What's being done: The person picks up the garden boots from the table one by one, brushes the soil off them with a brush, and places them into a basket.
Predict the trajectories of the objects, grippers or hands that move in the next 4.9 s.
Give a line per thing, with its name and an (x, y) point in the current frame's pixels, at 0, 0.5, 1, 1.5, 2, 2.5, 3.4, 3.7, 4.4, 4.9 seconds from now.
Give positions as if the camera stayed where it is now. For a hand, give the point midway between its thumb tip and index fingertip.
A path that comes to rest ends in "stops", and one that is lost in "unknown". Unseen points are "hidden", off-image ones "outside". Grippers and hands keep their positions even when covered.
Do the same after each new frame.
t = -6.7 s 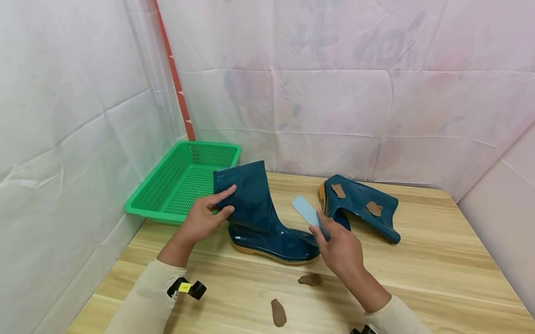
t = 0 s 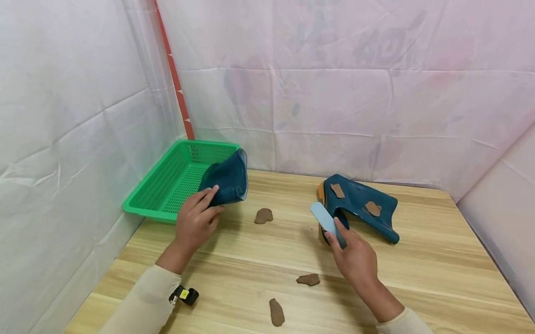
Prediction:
light blue brush: (328, 224) (329, 224) (337, 227) (353, 233) (371, 235) (381, 235) (388, 236) (389, 236) (398, 234) (401, 236)
left hand: (225, 208) (245, 222) (276, 227) (307, 228) (334, 230) (354, 231) (363, 234) (357, 230) (358, 210) (355, 201)
right hand: (338, 229) (340, 230) (349, 233) (365, 239) (384, 240) (395, 241) (402, 243) (403, 243) (412, 240) (416, 243)

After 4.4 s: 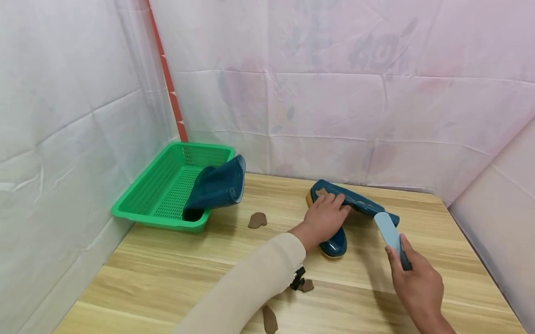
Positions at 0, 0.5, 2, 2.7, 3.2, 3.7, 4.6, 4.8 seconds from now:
teal rubber garden boot: (343, 206) (339, 205) (322, 210) (319, 214) stops
light blue brush: (392, 238) (395, 240) (387, 240) (348, 225) (348, 229) (347, 230) (347, 230) (345, 234)
left hand: (352, 214) (349, 205) (315, 191) (312, 199) stops
right hand: (405, 245) (409, 248) (399, 247) (359, 232) (357, 234) (358, 237) stops

